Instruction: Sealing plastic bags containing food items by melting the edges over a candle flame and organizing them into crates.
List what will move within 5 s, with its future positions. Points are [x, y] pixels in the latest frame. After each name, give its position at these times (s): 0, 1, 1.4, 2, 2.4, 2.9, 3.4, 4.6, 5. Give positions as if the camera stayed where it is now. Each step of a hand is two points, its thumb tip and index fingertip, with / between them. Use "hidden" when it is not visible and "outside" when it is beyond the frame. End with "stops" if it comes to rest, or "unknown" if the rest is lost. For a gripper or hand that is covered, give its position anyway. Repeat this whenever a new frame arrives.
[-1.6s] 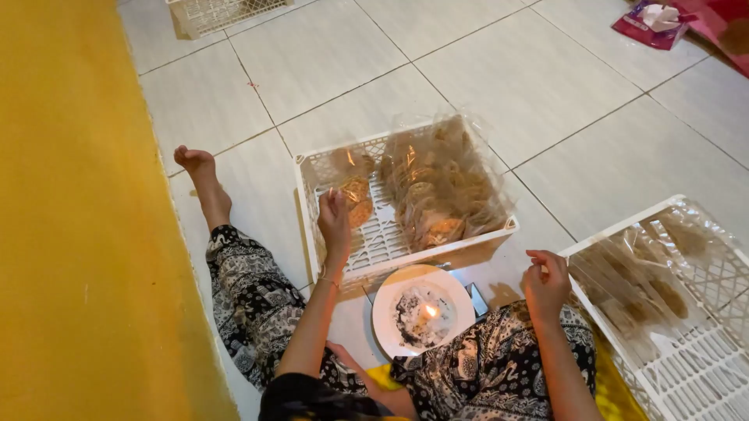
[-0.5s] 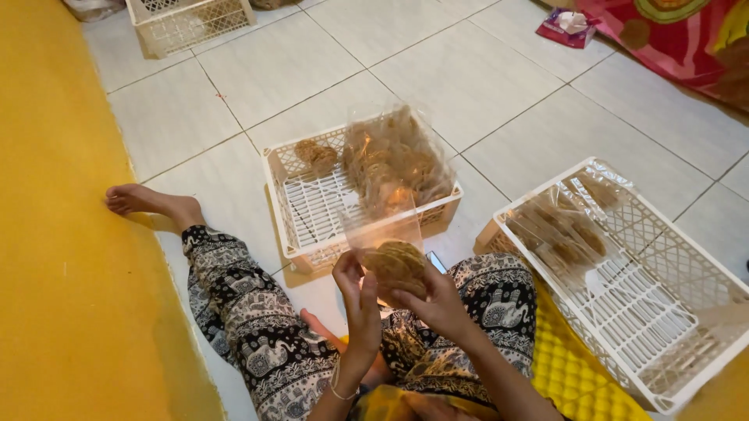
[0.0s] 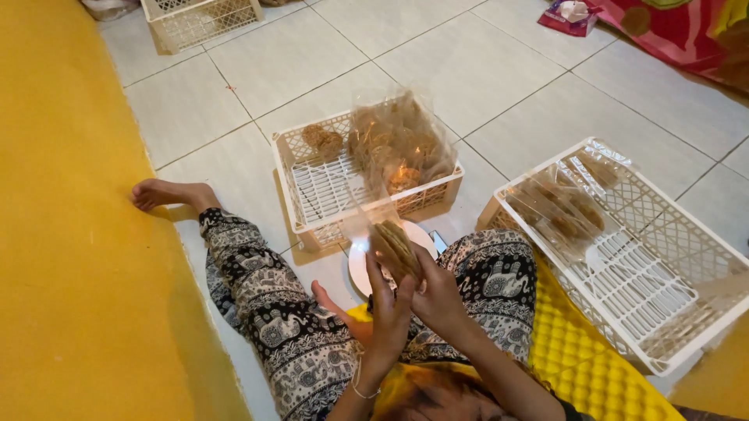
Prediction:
clear plastic bag of round crackers: [392, 248] [364, 304] [376, 317] [379, 308] [384, 315] [392, 312] [404, 315] [404, 305] [413, 304]
left hand: [409, 276]/[362, 251] [379, 332]/[335, 280] [396, 339]/[365, 307] [379, 332]/[369, 299] [366, 313]/[365, 300] [351, 301]/[362, 294] [373, 298]/[386, 292] [374, 295]/[374, 280] [385, 302]/[385, 286]
right hand: [390, 281]/[396, 240] [378, 344]/[376, 274] [380, 351]/[385, 295] [388, 334]/[387, 290] [395, 322]/[385, 289] [399, 317]/[395, 293] [428, 292]/[422, 286] [441, 281]/[430, 273] [445, 291]/[440, 274]

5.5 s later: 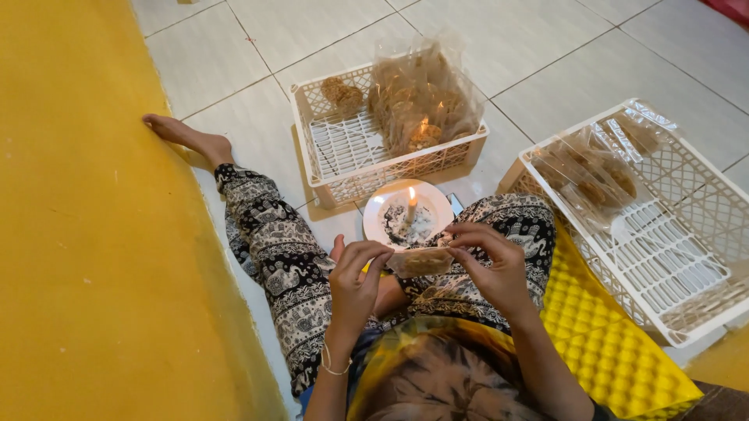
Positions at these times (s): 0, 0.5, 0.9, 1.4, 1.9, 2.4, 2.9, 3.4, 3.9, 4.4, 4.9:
clear plastic bag of round crackers: [420, 261] [427, 265] [436, 263] [432, 256] [428, 257] [426, 252] stops
left hand: [387, 251]/[393, 248] [414, 259]/[416, 242] [425, 250]/[423, 250] [418, 242]/[426, 252] [417, 243]/[420, 247] [410, 236]/[416, 243] [412, 235]/[417, 246] [406, 237]/[414, 247] [415, 238]/[417, 237] stops
right hand: [451, 249]/[449, 244] [439, 254]/[431, 251] [447, 247]/[440, 243] [467, 226]/[447, 223] [444, 242]/[434, 237] [433, 235]/[425, 231] [437, 228]/[424, 228] [451, 220]/[428, 223] [431, 236]/[426, 233] [459, 220]/[435, 210] [450, 226]/[429, 214]

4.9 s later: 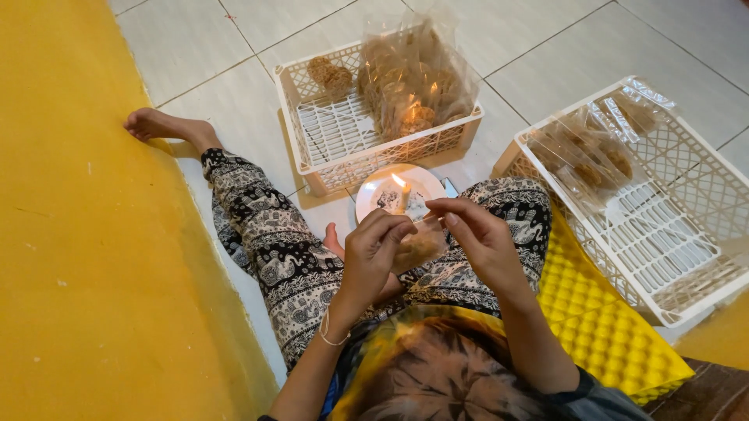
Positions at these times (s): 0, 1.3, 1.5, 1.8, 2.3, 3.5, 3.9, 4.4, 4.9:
clear plastic bag of round crackers: [420, 244] [430, 239] [433, 242] [439, 241] [443, 245] [418, 252] [426, 261] [415, 247] [415, 256]
left hand: [409, 222]/[418, 230] [419, 223]/[419, 226] [421, 229]/[421, 230] [420, 231]/[422, 232] [417, 238]/[420, 240] [391, 241]/[390, 231] [416, 244]/[411, 245] [400, 231]/[407, 242] [408, 236]/[418, 245]
right hand: [449, 214]/[427, 202] [448, 210]/[439, 208] [452, 211]/[443, 209] [467, 205]/[460, 205] [473, 212]/[466, 214] [435, 233]/[425, 231] [428, 236]/[418, 238] [478, 201]/[453, 205] [423, 230]/[418, 247]

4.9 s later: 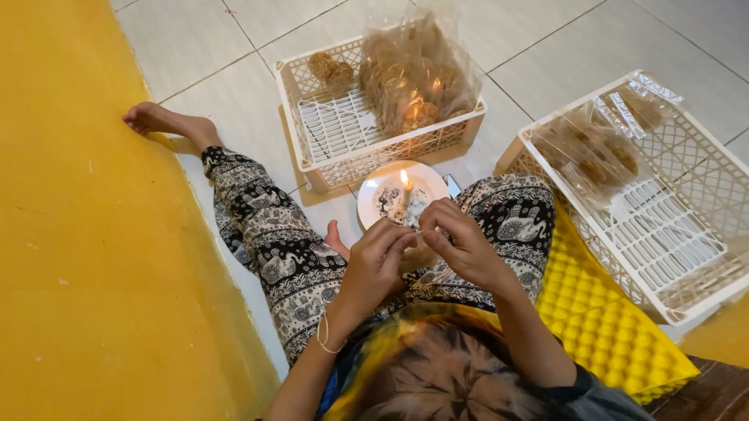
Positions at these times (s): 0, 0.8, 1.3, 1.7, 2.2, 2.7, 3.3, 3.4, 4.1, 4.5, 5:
clear plastic bag of round crackers: [417, 253] [440, 254] [447, 250] [445, 257] [439, 248] [454, 249] [446, 252] [444, 250] [416, 256] [416, 257] [427, 252]
left hand: [410, 232]/[420, 241] [417, 237]/[422, 241] [417, 239]/[413, 249] [406, 239]/[396, 254] [425, 234]/[423, 214] [450, 233]/[444, 238] [438, 228]/[440, 241] [435, 228]/[438, 242] [417, 229]/[417, 250] [422, 234]/[422, 239] [422, 240]/[424, 234]
right hand: [425, 226]/[420, 243] [457, 223]/[463, 245] [479, 222]/[480, 245] [481, 227]/[481, 251] [455, 235]/[455, 255] [463, 227]/[461, 247] [455, 222]/[458, 242] [454, 222]/[456, 238] [432, 241]/[427, 235] [429, 243]/[427, 245] [431, 235]/[425, 235]

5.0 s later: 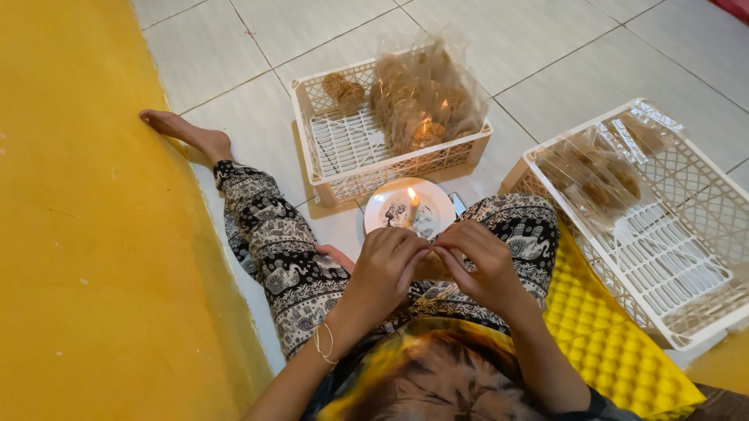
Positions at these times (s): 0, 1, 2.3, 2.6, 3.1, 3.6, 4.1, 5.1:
clear plastic bag of round crackers: [431, 265] [431, 271] [422, 268] [421, 258] [427, 257] [435, 260] [436, 265] [406, 272]
left hand: [426, 253]/[428, 248] [419, 248]/[418, 247] [410, 242]/[416, 248] [408, 242]/[413, 247] [402, 245]/[406, 246] [399, 250]/[400, 253] [395, 250]/[400, 249] [368, 249]/[369, 239]
right hand: [435, 249]/[429, 248] [440, 242]/[430, 241] [423, 235]/[424, 256] [427, 231]/[431, 246] [445, 227]/[448, 240] [460, 227]/[460, 247] [470, 233]/[461, 261] [426, 241]/[415, 258]

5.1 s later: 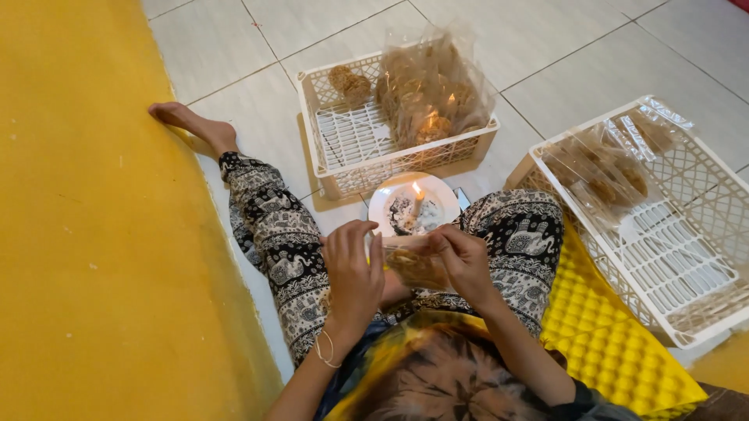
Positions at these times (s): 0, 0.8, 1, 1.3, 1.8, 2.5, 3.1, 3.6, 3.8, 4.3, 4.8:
clear plastic bag of round crackers: [414, 262] [426, 268] [426, 268] [426, 268] [432, 268] [420, 259] [423, 264] [413, 253] [410, 249] [404, 249] [404, 246]
left hand: [376, 239]/[377, 228] [418, 248]/[417, 253] [419, 249]/[419, 255] [417, 246]/[417, 255] [423, 249]/[422, 254] [412, 247]/[412, 250] [410, 243]/[407, 239] [381, 225]/[381, 222] [378, 224]/[382, 224] [370, 219]/[374, 220] [369, 210]/[373, 213]
right hand: [434, 231]/[423, 249] [427, 236]/[418, 252] [430, 238]/[419, 255] [435, 242]/[420, 248] [431, 242]/[421, 246] [455, 236]/[432, 236] [436, 235]/[428, 243] [427, 217]/[419, 228] [425, 214]/[417, 224] [418, 210]/[411, 219] [416, 209]/[410, 217]

